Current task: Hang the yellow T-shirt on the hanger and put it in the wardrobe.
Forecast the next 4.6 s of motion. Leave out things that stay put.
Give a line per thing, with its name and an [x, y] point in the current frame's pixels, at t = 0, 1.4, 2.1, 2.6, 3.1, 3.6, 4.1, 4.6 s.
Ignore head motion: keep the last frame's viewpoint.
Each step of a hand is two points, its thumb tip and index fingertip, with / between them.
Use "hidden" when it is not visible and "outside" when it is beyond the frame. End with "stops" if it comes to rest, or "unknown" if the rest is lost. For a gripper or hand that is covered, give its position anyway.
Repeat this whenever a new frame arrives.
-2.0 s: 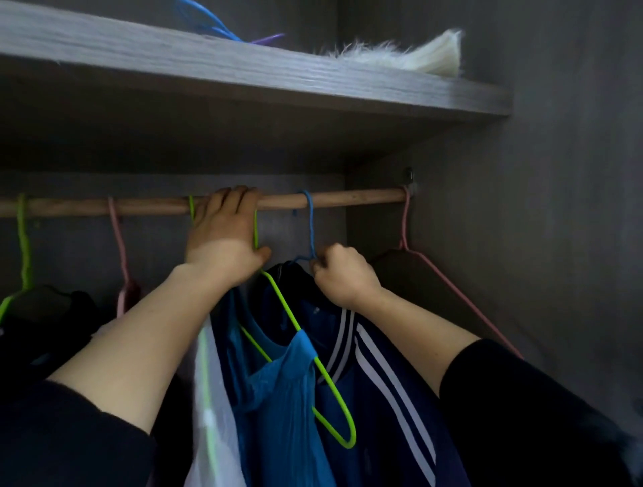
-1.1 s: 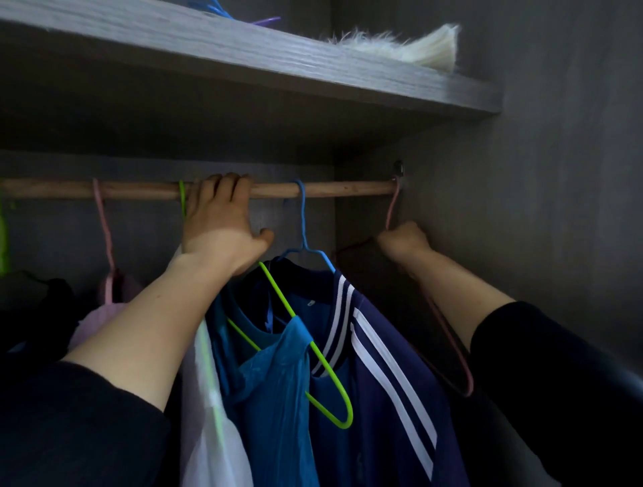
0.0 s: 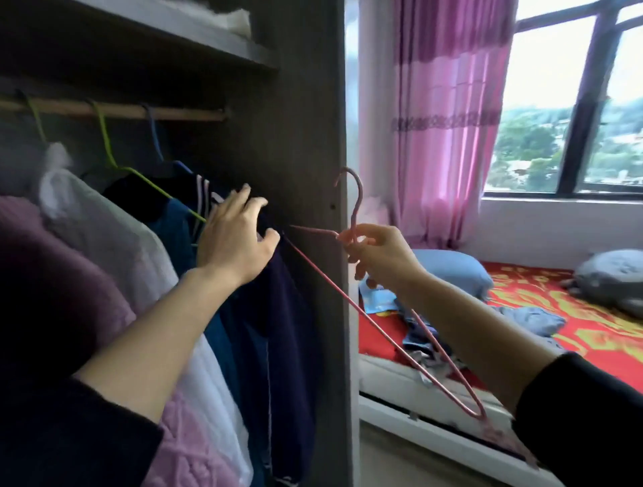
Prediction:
pink hanger: [362, 281] hidden hidden hidden hidden hidden outside outside

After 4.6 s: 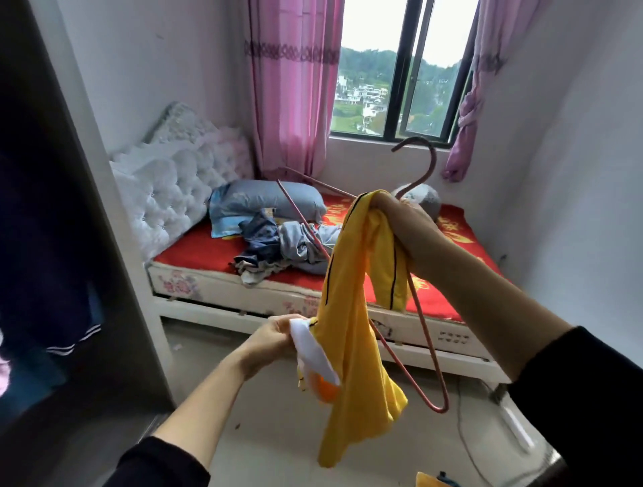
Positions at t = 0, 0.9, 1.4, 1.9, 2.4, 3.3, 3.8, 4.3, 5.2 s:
pink hanger: [377, 276] [390, 307] [419, 310] [423, 293] [350, 228] [326, 277] [295, 251] [219, 220] [139, 124]
yellow polo T-shirt: [354, 326] [315, 371] [337, 344] [324, 375] [305, 371] [306, 354] [318, 349] [265, 332] [194, 216]
left hand: [308, 335]/[318, 331] [279, 304]/[268, 317] [261, 263]/[280, 268] [327, 255]/[321, 258] [296, 239]/[306, 250] [249, 232]/[253, 236] [274, 305]/[274, 291] [261, 290]/[257, 277] [99, 195]/[113, 192]
right hand: [365, 198]/[362, 211] [363, 252]/[365, 268] [394, 257]/[397, 273] [418, 238]/[409, 249] [387, 230]/[396, 249] [321, 264]/[333, 282] [284, 219]/[290, 232] [216, 199]/[220, 209] [133, 105]/[137, 113]

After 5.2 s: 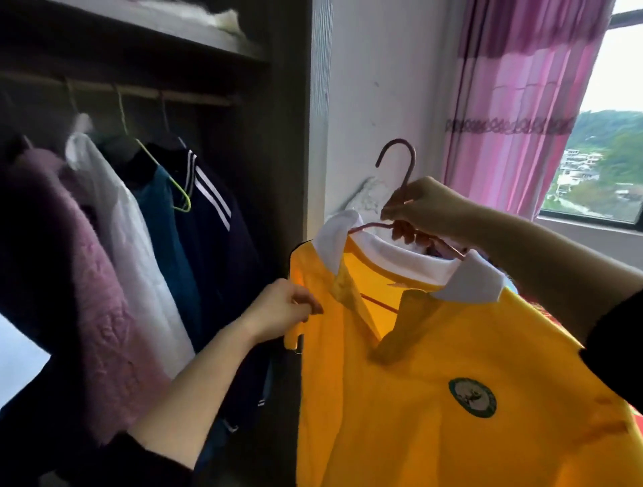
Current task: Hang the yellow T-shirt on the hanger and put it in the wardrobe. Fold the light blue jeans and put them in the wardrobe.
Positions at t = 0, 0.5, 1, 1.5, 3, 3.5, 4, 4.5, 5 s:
pink hanger: [394, 246] [296, 213] [237, 164] [214, 117] [248, 136] hidden hidden hidden hidden
yellow polo T-shirt: [432, 387] [339, 294] [274, 238] [247, 192] [266, 203] hidden hidden hidden hidden
navy coat with white stripes: [223, 281] [223, 281] [206, 252] [199, 212] [232, 224] hidden hidden hidden hidden
blue hanger: [169, 136] [169, 136] [163, 129] [175, 135] [218, 138] hidden hidden hidden hidden
left hand: [314, 306]/[329, 308] [244, 222]/[242, 221] [214, 178]/[214, 176] [179, 126]/[167, 82] [339, 186]/[339, 163] [502, 291]/[500, 274] [529, 326]/[526, 320] [521, 362]/[525, 351] [519, 363]/[515, 368]
right hand: [382, 213]/[383, 223] [291, 205]/[289, 207] [234, 157]/[234, 158] [210, 115]/[212, 118] [364, 232]/[364, 215] [532, 318]/[537, 309] [575, 342]/[582, 341] [562, 380]/[563, 378] [545, 372]/[541, 373]

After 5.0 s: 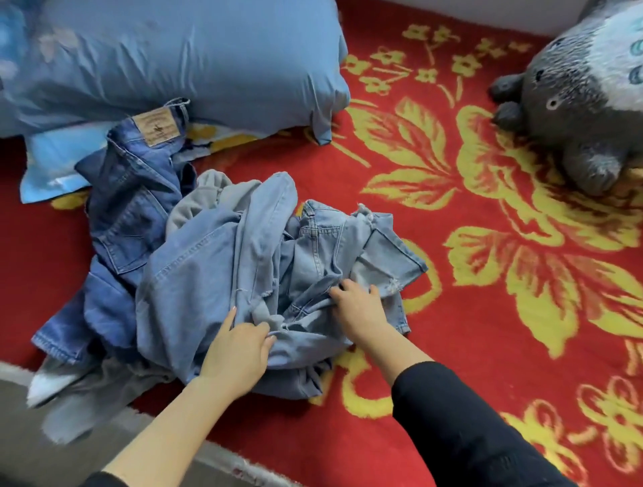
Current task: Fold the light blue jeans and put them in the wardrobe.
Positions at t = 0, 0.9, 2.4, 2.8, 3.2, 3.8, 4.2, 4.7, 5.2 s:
light blue ripped jeans: [347, 269] outside outside outside hidden outside hidden hidden outside
left hand: [272, 329]/[266, 341] [584, 442]/[533, 453] outside outside unknown
right hand: [337, 300]/[333, 296] outside outside outside unknown

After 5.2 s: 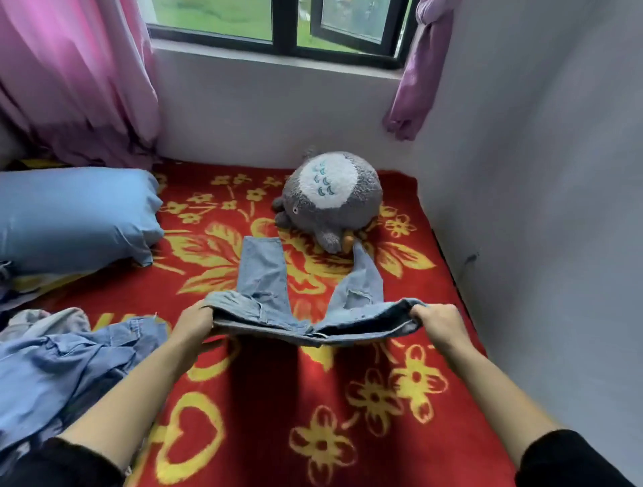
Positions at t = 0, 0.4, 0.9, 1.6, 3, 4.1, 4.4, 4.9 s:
light blue ripped jeans: [311, 301] [300, 381] [296, 418] [297, 430] [246, 402] [252, 363] [253, 372] [246, 400]
left hand: [216, 313]/[234, 304] [181, 476]/[216, 450] outside outside outside [214, 362]/[211, 372] [218, 368]/[208, 368] [201, 462]/[190, 451]
right hand: [411, 309]/[420, 326] [403, 454]/[393, 441] outside outside/[390, 485] [238, 416]/[237, 406] [234, 285]/[242, 278] [251, 325]/[252, 309] [262, 454]/[258, 427]

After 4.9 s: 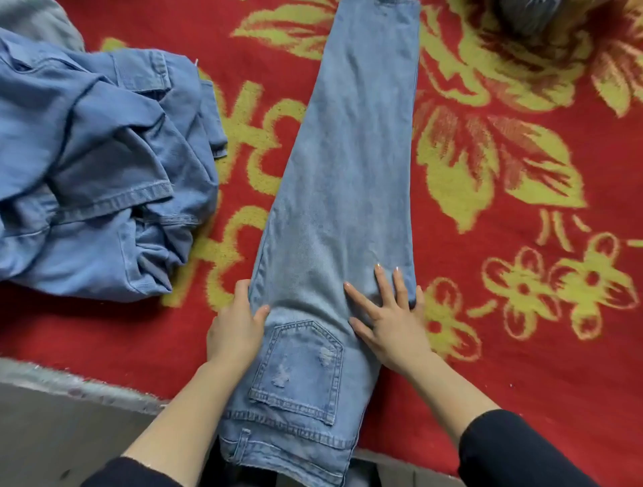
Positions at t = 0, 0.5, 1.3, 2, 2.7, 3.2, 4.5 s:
light blue ripped jeans: [337, 241] [330, 269] [341, 345] [350, 211] [352, 176] [350, 171] [340, 269]
left hand: [266, 301]/[251, 283] [239, 404]/[223, 355] [250, 412]/[267, 419] [313, 114]/[306, 111] [340, 179]/[341, 131] [302, 285]/[321, 247] [320, 201]/[324, 190]
right hand: [351, 315]/[348, 280] [322, 417]/[363, 389] [420, 425]/[383, 433] [404, 155]/[411, 165] [378, 195]/[393, 157] [373, 291]/[367, 256] [389, 227]/[394, 211]

